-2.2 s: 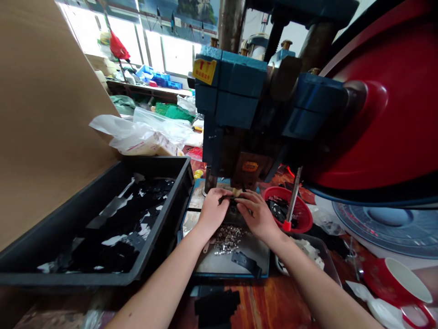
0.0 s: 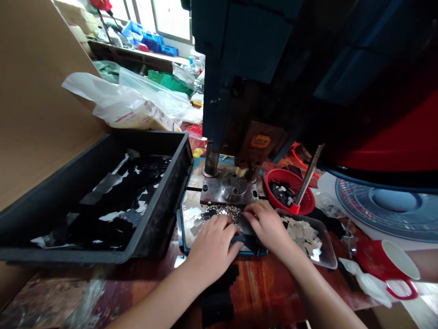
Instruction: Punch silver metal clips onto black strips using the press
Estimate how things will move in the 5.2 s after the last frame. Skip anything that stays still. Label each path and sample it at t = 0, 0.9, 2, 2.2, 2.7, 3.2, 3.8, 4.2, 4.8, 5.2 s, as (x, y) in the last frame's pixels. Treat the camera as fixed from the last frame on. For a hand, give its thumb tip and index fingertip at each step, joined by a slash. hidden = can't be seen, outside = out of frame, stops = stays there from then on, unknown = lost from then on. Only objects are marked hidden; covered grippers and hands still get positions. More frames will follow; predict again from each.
black strip: (246, 238) (224, 217) (226, 217) (227, 217) (231, 195) (233, 179) stops
silver metal clip: hidden hidden hidden hidden hidden hidden hidden hidden (214, 209) (214, 199)
left hand: (239, 243)/(238, 235) (217, 214)/(218, 204) (222, 220)/(224, 215) (218, 210)/(221, 218) (226, 197)/(226, 188) (229, 178)/(232, 175) (211, 217)/(209, 212) (209, 208)/(209, 208) (213, 204)/(218, 200) (214, 200)/(219, 194)
right hand: (246, 212)/(244, 215) (233, 218)/(229, 205) (238, 216)/(234, 220) (239, 214)/(238, 226) (240, 199)/(237, 194) (239, 178)/(238, 177) (263, 228)/(253, 225) (271, 251)/(263, 242) (271, 255)/(261, 249) (257, 196)/(254, 198)

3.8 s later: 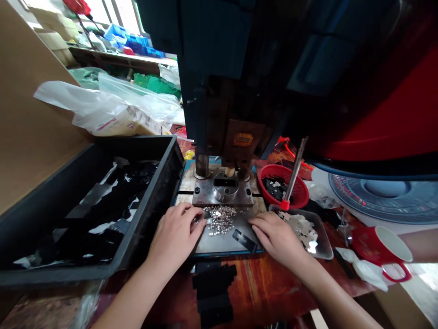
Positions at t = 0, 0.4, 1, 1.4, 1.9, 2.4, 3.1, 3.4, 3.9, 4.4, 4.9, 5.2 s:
black strip: (224, 183) (224, 183) (224, 183) (224, 183) (222, 182) (224, 183) (224, 181) (225, 182) (225, 182) (225, 182) (223, 182) (257, 181)
silver metal clip: hidden hidden (207, 212) (206, 202) (212, 191) (221, 182) hidden hidden hidden hidden hidden hidden
left hand: (204, 220)/(202, 215) (201, 212)/(203, 211) (205, 208)/(210, 203) (205, 203)/(211, 196) (212, 192)/(213, 189) (219, 179)/(221, 177) (217, 178)/(219, 174) (204, 185)/(205, 180) (226, 191)/(219, 178) (220, 193)/(213, 178) (194, 225)/(196, 219) (227, 242)/(232, 239)
right hand: (257, 227)/(248, 224) (267, 249)/(259, 241) (268, 253)/(257, 248) (249, 195)/(247, 197) (226, 188)/(223, 185) (233, 190)/(227, 183) (228, 191)/(225, 183) (297, 203)/(278, 198) (288, 204)/(270, 204) (286, 204)/(272, 201) (233, 180)/(235, 181) (256, 177)/(258, 183)

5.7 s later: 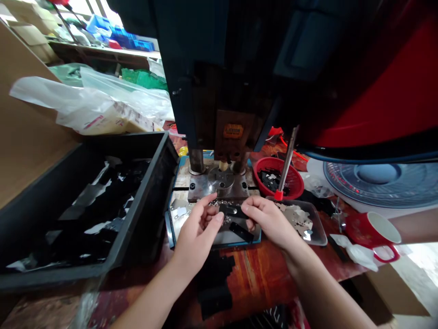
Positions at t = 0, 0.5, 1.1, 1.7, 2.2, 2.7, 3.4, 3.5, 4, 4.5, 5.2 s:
black strip: (232, 210) (228, 221) (226, 225) (223, 226) (222, 228) (222, 228) (220, 227) (221, 228) (222, 231) (216, 229) (219, 234)
left hand: (220, 213)/(215, 197) (224, 221)/(219, 202) (222, 226)/(222, 208) (220, 229)/(225, 214) (219, 230)/(224, 217) (214, 230)/(223, 217) (216, 233)/(221, 216) (217, 233)/(222, 215) (218, 231)/(220, 216) (218, 228)/(211, 208) (217, 238)/(215, 213)
right hand: (241, 206)/(245, 215) (235, 212)/(240, 222) (231, 226)/(231, 233) (231, 222)/(235, 242) (231, 221)/(232, 242) (237, 220)/(234, 238) (236, 222)/(235, 236) (236, 223)/(234, 237) (233, 229)/(234, 247) (228, 239)/(230, 255) (243, 235)/(232, 231)

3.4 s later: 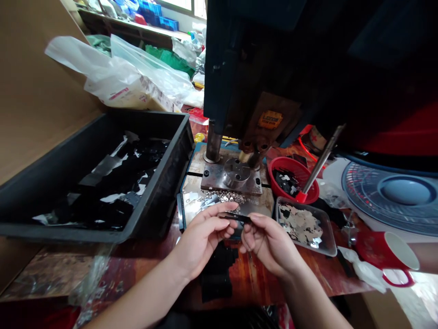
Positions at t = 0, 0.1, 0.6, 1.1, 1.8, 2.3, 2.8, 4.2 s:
black strip: (237, 218) (237, 218) (237, 222) (231, 219) (233, 224) (280, 192) hidden hidden
black strip: (251, 227) (251, 227) (251, 227) (251, 227) (251, 227) (251, 227) (251, 232) (221, 193)
silver metal clip: hidden hidden (232, 215) (227, 211) (233, 223) (275, 186) hidden hidden
left hand: (229, 223)/(235, 207) (230, 223)/(235, 206) (231, 220)/(233, 206) (232, 218)/(225, 197) (229, 227)/(229, 203) (228, 225)/(233, 214) (239, 240)/(251, 238) (212, 192)/(215, 180)
right hand: (251, 215)/(248, 229) (251, 216)/(247, 230) (246, 222)/(245, 240) (239, 231)/(239, 246) (255, 229)/(247, 223) (282, 197)/(282, 199) (254, 210)/(247, 208) (233, 186)/(230, 180)

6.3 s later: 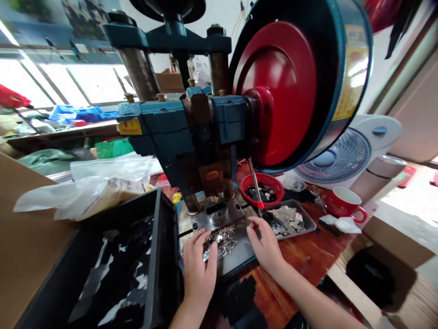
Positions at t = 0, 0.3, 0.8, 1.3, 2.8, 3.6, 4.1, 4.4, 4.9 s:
silver metal clip: hidden hidden (211, 246) (209, 250) (207, 212) (210, 210) hidden hidden hidden
left hand: (213, 246)/(212, 234) (214, 247)/(214, 236) (204, 244)/(203, 236) (213, 249)/(211, 244) (204, 211)/(206, 208) (209, 210)/(211, 208) (199, 215)/(198, 211) (199, 238)/(200, 234) (205, 255)/(204, 245)
right hand: (251, 229)/(248, 221) (246, 235)/(242, 229) (254, 250)/(247, 247) (262, 256)/(254, 260) (220, 217)/(214, 209) (222, 215)/(217, 209) (252, 205)/(244, 208) (263, 208)/(253, 214) (226, 207)/(226, 205)

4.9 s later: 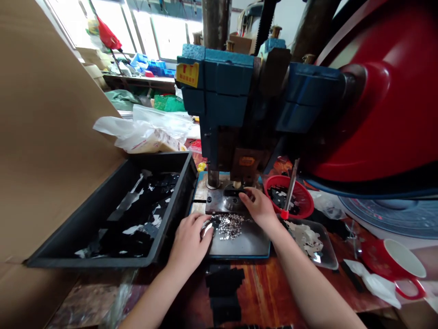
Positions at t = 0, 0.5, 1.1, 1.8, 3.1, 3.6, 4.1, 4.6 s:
black strip: (233, 193) (279, 202) hidden hidden hidden hidden hidden hidden
black strip: hidden hidden (223, 275) (218, 228) (226, 227) (226, 239) (231, 242) (231, 243)
left hand: (210, 227)/(211, 218) (223, 258)/(225, 259) (219, 289)/(221, 286) (215, 223)/(219, 221) (227, 229)/(227, 224) (222, 230)/(226, 228) (222, 239)/(220, 257) (223, 238)/(220, 256)
right hand: (244, 195)/(244, 194) (274, 208)/(275, 201) (246, 212)/(244, 216) (236, 202)/(234, 193) (232, 232)/(229, 238) (233, 230)/(236, 241) (237, 228)/(244, 241) (240, 228)/(245, 246)

